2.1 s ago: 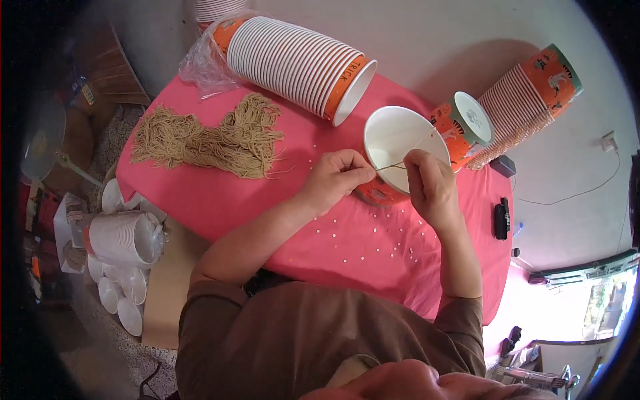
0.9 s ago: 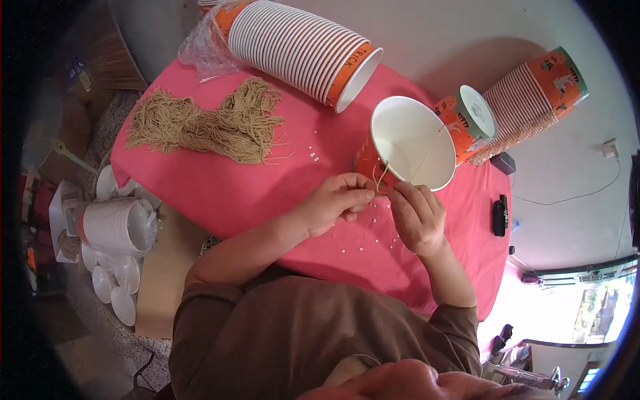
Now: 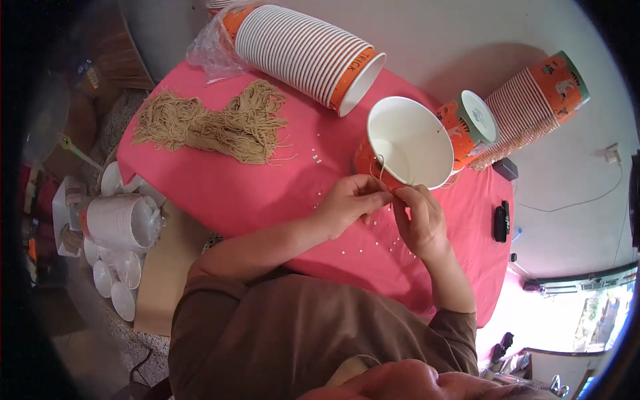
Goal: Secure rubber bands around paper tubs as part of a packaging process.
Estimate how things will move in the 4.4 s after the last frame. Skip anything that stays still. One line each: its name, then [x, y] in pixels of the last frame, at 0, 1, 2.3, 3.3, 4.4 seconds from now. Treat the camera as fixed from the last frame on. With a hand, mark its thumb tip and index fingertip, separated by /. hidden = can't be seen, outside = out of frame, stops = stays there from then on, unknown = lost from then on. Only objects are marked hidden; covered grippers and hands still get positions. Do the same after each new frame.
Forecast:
orange Halloween paper tub: [404, 146] [406, 134] [429, 147] [422, 157] [403, 166]
tan elastic string: [382, 174] [382, 167] [376, 170] [384, 183] [396, 166]
left hand: [385, 193]/[387, 193] [378, 161]/[377, 166] [382, 155]/[378, 157] [377, 134]/[376, 139] [349, 137]/[356, 124]
right hand: [400, 204]/[399, 190] [392, 197]/[391, 182] [378, 207]/[376, 192] [397, 221]/[396, 213] [418, 210]/[431, 195]

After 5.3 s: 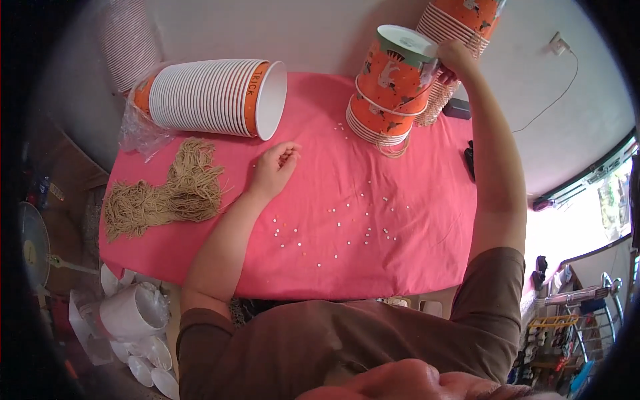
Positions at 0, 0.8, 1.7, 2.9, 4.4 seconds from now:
orange Halloween paper tub: [398, 72] [392, 91] [388, 91] stops
left hand: [297, 156]/[298, 149] [295, 158]/[299, 153] [293, 158]/[297, 153] [375, 136]/[348, 97] [303, 148]/[304, 138]
right hand: [439, 53]/[437, 65] [430, 78]/[428, 82] [423, 76]/[424, 90] [424, 77]/[423, 92] [364, 155]/[373, 148]

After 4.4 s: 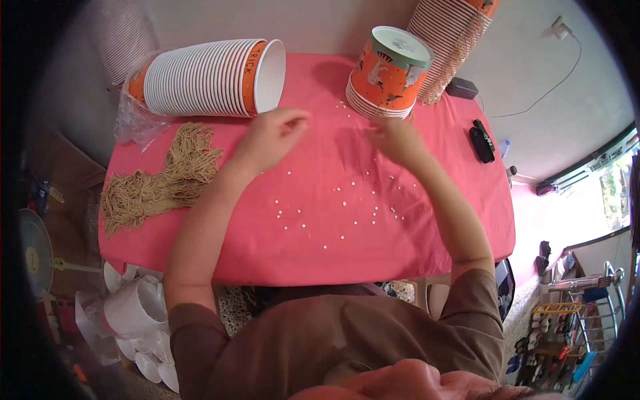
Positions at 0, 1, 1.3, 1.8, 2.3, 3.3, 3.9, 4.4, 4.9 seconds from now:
orange Halloween paper tub: [264, 78] [295, 91] [311, 117] [311, 135] [320, 143] [321, 128] [323, 125] [328, 130] [328, 130]
tan elastic string: hidden hidden hidden hidden [231, 187] [295, 158] [302, 152] [321, 132] [356, 142]
left hand: [303, 127]/[304, 117] [242, 117]/[238, 82] [249, 120]/[256, 93] [284, 160]/[267, 96] [229, 171]/[230, 170] [290, 164]/[286, 160] [294, 160]/[288, 158] [290, 161]/[283, 154] [276, 180]/[291, 172]
right hand: [366, 133]/[375, 126] [328, 119]/[328, 115] [357, 117]/[351, 114] [341, 177]/[333, 169] [355, 185]/[342, 177] [332, 158]/[325, 149] [313, 146]/[307, 143] [358, 118]/[358, 110] [457, 101]/[455, 94]

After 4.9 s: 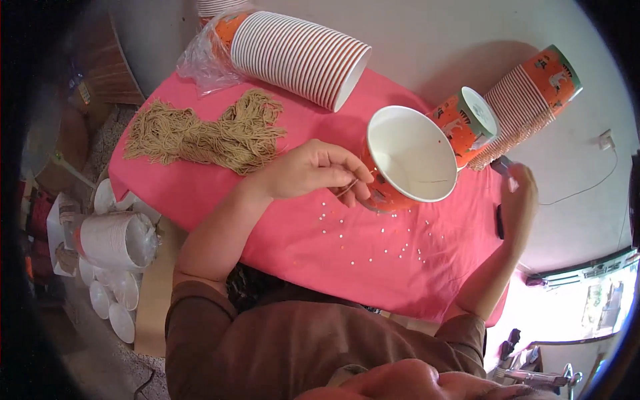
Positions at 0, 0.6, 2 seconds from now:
tan elastic string: [425, 181] [381, 171] [386, 168]
left hand: [350, 184]/[365, 183] [352, 165]/[357, 165] [373, 170]/[379, 172]
right hand: [510, 179]/[510, 173] [403, 173]/[404, 174] [402, 176]/[405, 169]

